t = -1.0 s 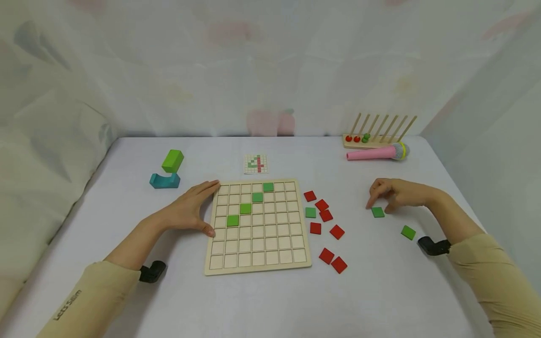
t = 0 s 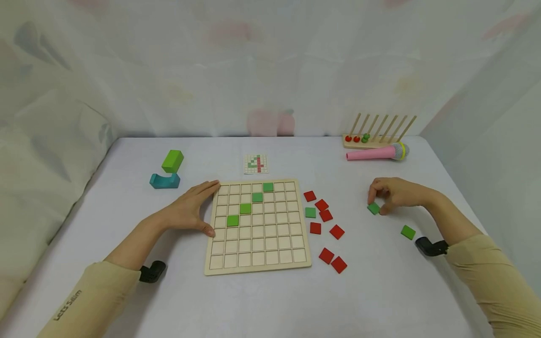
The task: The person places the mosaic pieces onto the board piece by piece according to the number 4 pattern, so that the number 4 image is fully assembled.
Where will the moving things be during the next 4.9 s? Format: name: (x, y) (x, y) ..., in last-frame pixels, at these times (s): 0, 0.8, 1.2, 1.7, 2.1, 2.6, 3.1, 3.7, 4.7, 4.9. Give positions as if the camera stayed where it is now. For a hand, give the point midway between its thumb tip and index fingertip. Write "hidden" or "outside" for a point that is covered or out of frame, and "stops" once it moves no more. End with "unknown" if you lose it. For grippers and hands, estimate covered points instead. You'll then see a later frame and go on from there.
mint green square tile: (374, 208) (354, 201) (331, 199) (303, 206) (280, 212) (252, 212) (231, 222) (231, 230) stops
right hand: (372, 210) (347, 200) (325, 199) (296, 205) (273, 210) (245, 211) (224, 221) (223, 227) (224, 231) (224, 232)

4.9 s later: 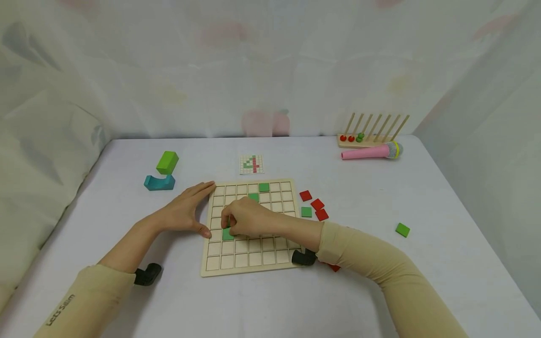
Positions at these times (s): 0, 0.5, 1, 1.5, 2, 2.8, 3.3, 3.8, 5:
lime green square tile: (402, 230) (402, 230) (402, 230) (402, 230) (402, 230) (402, 230) (403, 229) (401, 229) (347, 203)
right hand: (220, 233) (221, 231) (241, 209) (292, 187) (346, 193) (399, 225) (400, 230) (400, 231) (342, 202)

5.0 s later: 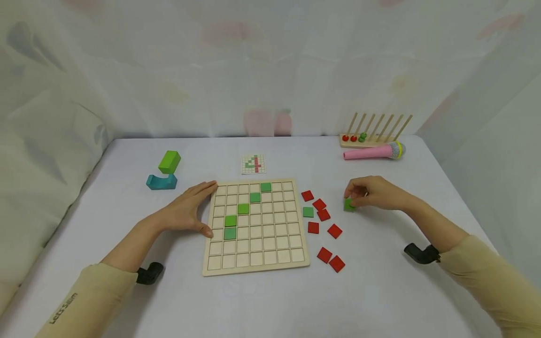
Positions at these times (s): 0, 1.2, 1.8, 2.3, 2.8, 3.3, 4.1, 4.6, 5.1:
lime green square tile: (349, 204) (278, 219) (255, 221) (243, 223) (243, 228) (244, 232) stops
right hand: (344, 203) (270, 218) (246, 220) (234, 220) (236, 224) (236, 229) (238, 227) (258, 202) (284, 193)

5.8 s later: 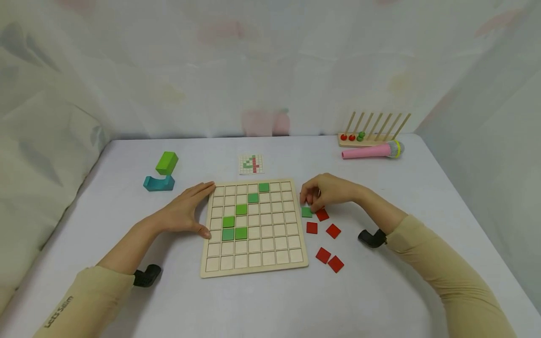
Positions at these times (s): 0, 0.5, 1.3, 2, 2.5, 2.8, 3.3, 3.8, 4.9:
mint green square tile: (307, 212) (307, 212) (306, 212) (307, 212) (307, 212) (303, 215) (289, 215) (274, 220) (254, 230)
right hand: (302, 208) (301, 212) (301, 214) (304, 213) (300, 213) (297, 213) (281, 214) (264, 219) (246, 226)

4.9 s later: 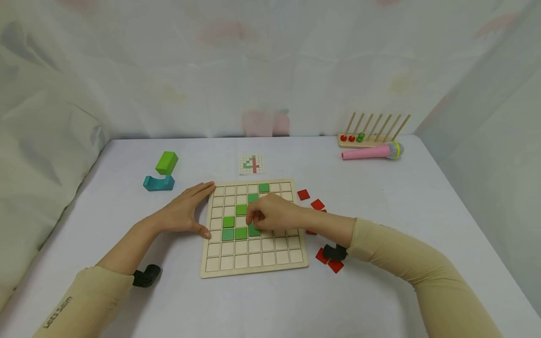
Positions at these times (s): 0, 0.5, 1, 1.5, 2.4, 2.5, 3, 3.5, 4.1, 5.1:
right hand: (246, 226) (246, 229) (246, 231) (247, 231) (276, 188) (281, 185) (295, 186) (297, 192) stops

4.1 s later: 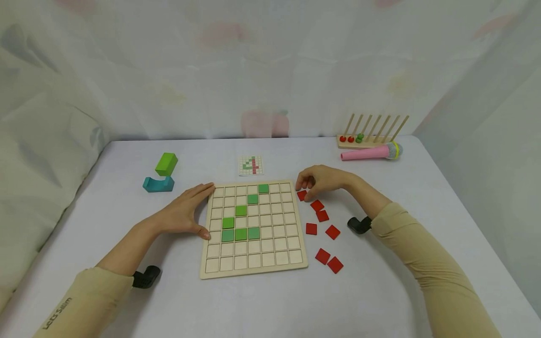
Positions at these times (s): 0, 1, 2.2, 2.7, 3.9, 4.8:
red square tile: (303, 195) (303, 191) (282, 188) (268, 187) (264, 199) (264, 199)
right hand: (296, 196) (297, 193) (275, 186) (260, 183) (256, 195) (260, 192)

